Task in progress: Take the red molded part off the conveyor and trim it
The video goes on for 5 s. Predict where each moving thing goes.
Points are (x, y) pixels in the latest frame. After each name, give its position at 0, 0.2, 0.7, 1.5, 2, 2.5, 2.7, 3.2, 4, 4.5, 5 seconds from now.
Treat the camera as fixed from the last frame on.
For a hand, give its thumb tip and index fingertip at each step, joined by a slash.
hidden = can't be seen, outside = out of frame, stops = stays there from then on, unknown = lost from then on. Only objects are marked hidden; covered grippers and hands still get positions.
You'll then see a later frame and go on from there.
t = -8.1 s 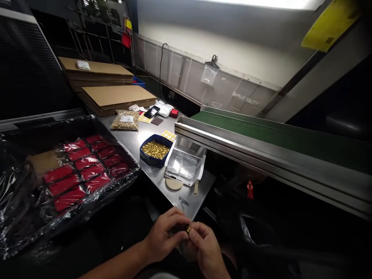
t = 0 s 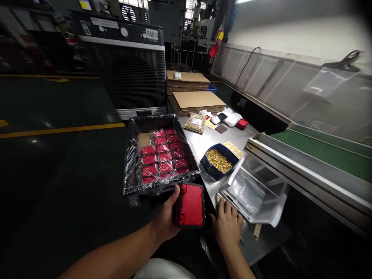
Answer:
red and black molded plastic housing: (191, 205) (186, 207) (191, 215) (201, 227) (203, 223) (203, 227) (202, 229) (213, 226) (216, 239) (209, 248) (210, 251)
beige half-round scraper block: (219, 199) (216, 201) (217, 208) (259, 265) (265, 275) outside outside outside outside outside outside
left hand: (178, 184)/(199, 193) (172, 185)/(198, 193) (178, 189)/(204, 196) (189, 198)/(211, 202) (187, 196)/(210, 202) (189, 207)/(205, 197) (188, 207)/(204, 197) (207, 243)/(200, 200) (207, 245)/(210, 203) (192, 216)/(215, 209) (200, 217)/(218, 217)
right hand: (217, 212)/(222, 199) (219, 210)/(220, 204) (217, 211)/(219, 206) (234, 253)/(242, 249) (241, 259)/(244, 249) (238, 270)/(241, 262) (233, 269)/(238, 262) unknown

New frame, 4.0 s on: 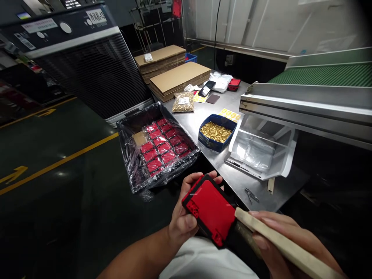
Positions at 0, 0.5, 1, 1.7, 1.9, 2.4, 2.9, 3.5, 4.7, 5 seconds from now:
red and black molded plastic housing: (210, 210) (209, 219) (211, 222) (217, 220) (220, 226) (224, 224) (218, 213) (218, 210) (243, 227) (244, 230)
beige half-round scraper block: (285, 246) (253, 253) (245, 248) (315, 230) (323, 228) (265, 258) (240, 176) (227, 168) (232, 170) (232, 170)
left hand: (198, 219)/(203, 177) (183, 196)/(211, 180) (193, 194)/(217, 187) (196, 188)/(223, 186) (197, 187)/(227, 187) (203, 190)/(227, 187) (198, 180)/(220, 181) (209, 195)/(222, 179) (262, 274)/(256, 194) outside/(257, 198)
right hand: (255, 234)/(262, 225) (234, 245)/(231, 230) (230, 243)/(222, 224) (266, 215)/(268, 209) (284, 212)/(289, 207) (247, 235)/(247, 226) (239, 178)/(239, 173) (229, 173)/(234, 166) (254, 189)/(251, 185) (251, 201)/(254, 193)

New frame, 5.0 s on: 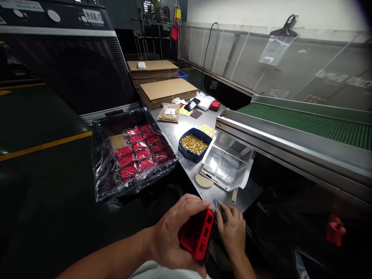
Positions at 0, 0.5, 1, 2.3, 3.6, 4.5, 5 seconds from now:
red and black molded plastic housing: (197, 233) (191, 228) (186, 233) (188, 244) (189, 238) (191, 235) (193, 235)
metal nail clipper: (218, 207) (223, 209) (230, 207) (224, 230) (222, 226) (224, 223) (231, 220)
left hand: outside/(209, 204) (179, 235)/(194, 189) (171, 229)/(194, 196) (185, 263)/(203, 217) (186, 257)/(206, 215) (192, 254)/(204, 213) (192, 255)/(204, 213)
right hand: (217, 211)/(220, 204) (222, 213)/(223, 207) (231, 209)/(232, 203) (223, 236)/(224, 223) (222, 237)/(219, 219) (224, 228)/(225, 218) (230, 225)/(233, 217)

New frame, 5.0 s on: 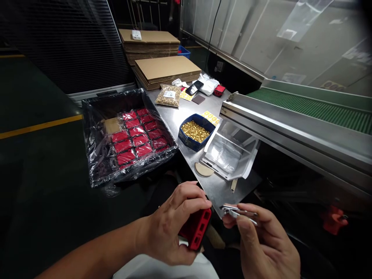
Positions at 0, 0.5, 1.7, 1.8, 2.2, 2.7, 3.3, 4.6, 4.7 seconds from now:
red and black molded plastic housing: (196, 227) (192, 217) (167, 238) (168, 240) (180, 225) (184, 236) (183, 239) (188, 239) (189, 239)
metal nail clipper: (238, 212) (229, 212) (238, 214) (236, 220) (221, 214) (188, 218) (191, 220) (228, 219) (229, 230)
left hand: (194, 245)/(210, 206) (209, 238)/(198, 192) (180, 206)/(169, 215) (181, 206)/(174, 215) (182, 189)/(192, 203) (180, 186)/(199, 204) (180, 185)/(201, 203) (173, 182)/(197, 197) (173, 182)/(197, 198)
right hand: (238, 219)/(240, 209) (227, 219)/(234, 207) (241, 220)/(249, 213) (234, 221)/(242, 214) (218, 221)/(218, 211) (190, 226)/(188, 218) (193, 226)/(189, 222) (228, 233)/(231, 219) (227, 244)/(231, 229)

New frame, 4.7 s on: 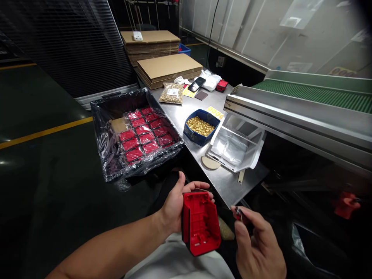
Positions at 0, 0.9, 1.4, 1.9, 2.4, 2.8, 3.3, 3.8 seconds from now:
red and black molded plastic housing: (201, 223) (226, 227) (229, 221) (238, 222) (238, 226) (246, 243) (224, 228) (200, 218)
metal nail clipper: (239, 214) (239, 200) (251, 195) (269, 208) (271, 206) (292, 216) (238, 205) (225, 185)
left hand: (183, 172)/(206, 186) (225, 227)/(225, 203) (225, 237)/(222, 205) (226, 233)/(221, 206) (223, 235)/(220, 206) (240, 266)/(239, 219) (221, 241)/(220, 201) (207, 241)/(214, 205)
right hand: (239, 226)/(241, 212) (245, 201)/(235, 206) (253, 196)/(242, 201) (278, 206)/(258, 207) (282, 209)/(262, 208) (303, 223)/(281, 217) (244, 207)/(233, 210) (225, 186)/(227, 182)

